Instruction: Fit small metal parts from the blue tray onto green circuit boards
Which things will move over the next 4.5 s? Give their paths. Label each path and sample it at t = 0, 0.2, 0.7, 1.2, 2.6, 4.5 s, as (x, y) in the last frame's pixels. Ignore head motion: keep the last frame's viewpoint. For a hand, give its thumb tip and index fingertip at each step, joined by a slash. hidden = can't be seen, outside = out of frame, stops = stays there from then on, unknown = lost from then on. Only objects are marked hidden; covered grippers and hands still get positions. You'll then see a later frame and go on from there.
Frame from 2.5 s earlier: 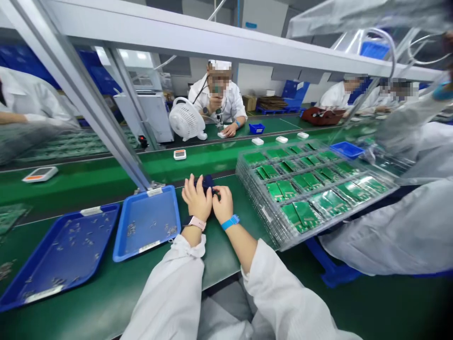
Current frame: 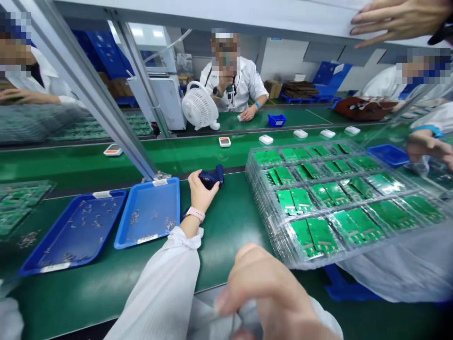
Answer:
green circuit board: (322, 236) (322, 236) (322, 236) (346, 224) (210, 189) (215, 197)
left hand: (216, 183)/(201, 171) (219, 184)/(204, 171) (216, 185)/(202, 172) (212, 189)/(203, 177) (198, 188)/(199, 184) (216, 196)/(213, 203)

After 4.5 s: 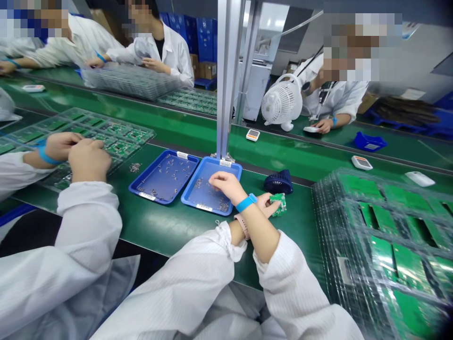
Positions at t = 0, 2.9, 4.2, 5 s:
green circuit board: (278, 202) (270, 232) (273, 248) (273, 248)
left hand: (280, 202)/(273, 207) (245, 185)/(243, 197) (280, 201)/(276, 202) (280, 203)/(277, 204)
right hand: (210, 180)/(210, 182) (276, 195)/(275, 196) (283, 200)/(282, 202) (282, 202)/(280, 204)

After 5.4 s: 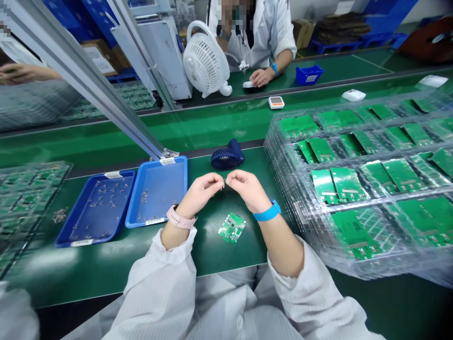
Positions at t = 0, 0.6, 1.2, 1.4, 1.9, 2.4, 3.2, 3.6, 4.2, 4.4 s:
green circuit board: (231, 228) (231, 228) (231, 228) (231, 228) (232, 231) (230, 191) (234, 189) (240, 202) (238, 194) (236, 190)
small metal part: (225, 182) (220, 181) (238, 165) stops
left hand: (226, 184)/(222, 186) (219, 187)/(216, 190) (223, 194)/(224, 196) (223, 192)/(225, 193) (231, 234)/(237, 208) (235, 213)/(233, 195) (231, 195)/(233, 173) (244, 211)/(242, 191) (241, 202)/(235, 191) (238, 195)/(233, 182)
right hand: (227, 181)/(227, 183) (224, 181)/(220, 185) (240, 166)/(240, 169) stops

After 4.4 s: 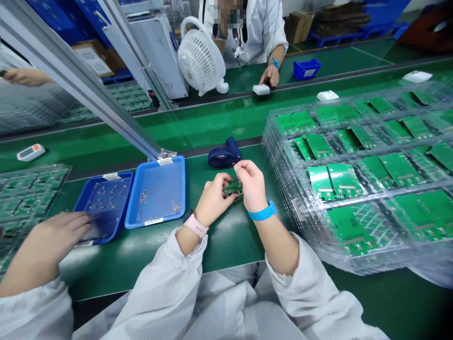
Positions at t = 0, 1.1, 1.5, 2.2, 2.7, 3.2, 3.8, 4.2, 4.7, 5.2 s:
green circuit board: (233, 189) (214, 179) (211, 179) (214, 180) (214, 180) (214, 180) (214, 180) (216, 183) (205, 176) (206, 178)
small metal part: (234, 166) (216, 179) hidden hidden hidden hidden hidden (221, 177) (219, 179) (216, 181)
left hand: (236, 194)/(231, 181) (217, 175)/(218, 179) (217, 174)/(216, 178) (217, 173)/(216, 179) (217, 173)/(216, 180) (217, 174)/(217, 179) (220, 183)/(218, 183) (219, 175)/(219, 179) (205, 169)/(207, 173) (209, 170)/(207, 177)
right hand: (236, 166)/(236, 169) (218, 185)/(214, 186) (213, 189)/(207, 187) (204, 213)/(213, 186) (210, 194)/(211, 187) (220, 186)/(213, 184) (212, 189)/(207, 189) (225, 175)/(224, 176) (223, 178)/(220, 180) (219, 182)/(218, 185)

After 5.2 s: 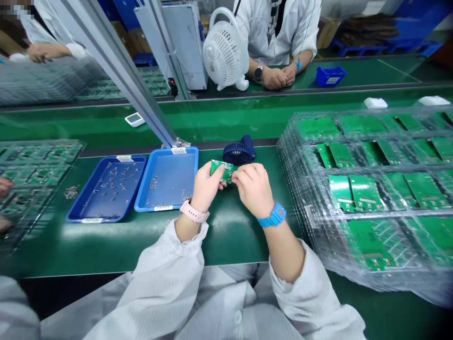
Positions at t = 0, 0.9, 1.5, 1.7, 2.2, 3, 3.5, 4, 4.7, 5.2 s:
small metal part: (231, 177) (228, 177) (228, 176) (229, 175) (228, 177) (221, 182) (219, 187) (224, 183) (231, 184) (232, 184)
left hand: (227, 164)/(223, 171) (222, 167)/(221, 172) (221, 165)/(219, 170) (220, 165)/(218, 170) (220, 164)/(220, 171) (222, 165)/(216, 176) (220, 165)/(215, 176) (217, 162)/(214, 171) (221, 177)/(220, 180) (222, 178)/(223, 181)
right hand: (235, 178)/(232, 180) (233, 180)/(226, 184) (232, 177)/(228, 182) (233, 178)/(228, 182) (233, 178)/(229, 179) (223, 184)/(221, 187) (219, 190)/(223, 196) (228, 185)/(226, 194) (235, 182)/(233, 187) (237, 182)/(235, 188)

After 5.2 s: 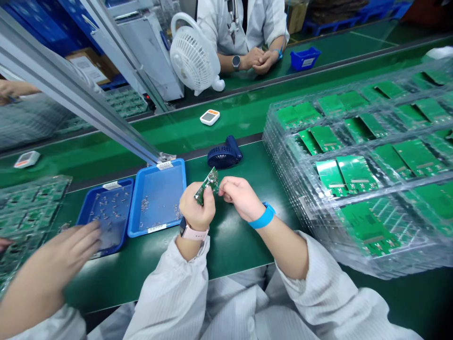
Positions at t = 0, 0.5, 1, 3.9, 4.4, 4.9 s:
green circuit board: (207, 186) (211, 185) (210, 187) (208, 178) (210, 178) (212, 177)
small metal part: (218, 192) (219, 191) (220, 191) (218, 175) hidden hidden
left hand: (207, 188)/(209, 190) (210, 189)/(214, 189) (209, 190)/(212, 192) (205, 172)/(209, 175) unknown
right hand: (222, 189)/(222, 195) (222, 189)/(222, 194) (223, 188)/(224, 193) (221, 175)/(217, 176) (204, 201)/(191, 202) (203, 200)/(190, 198)

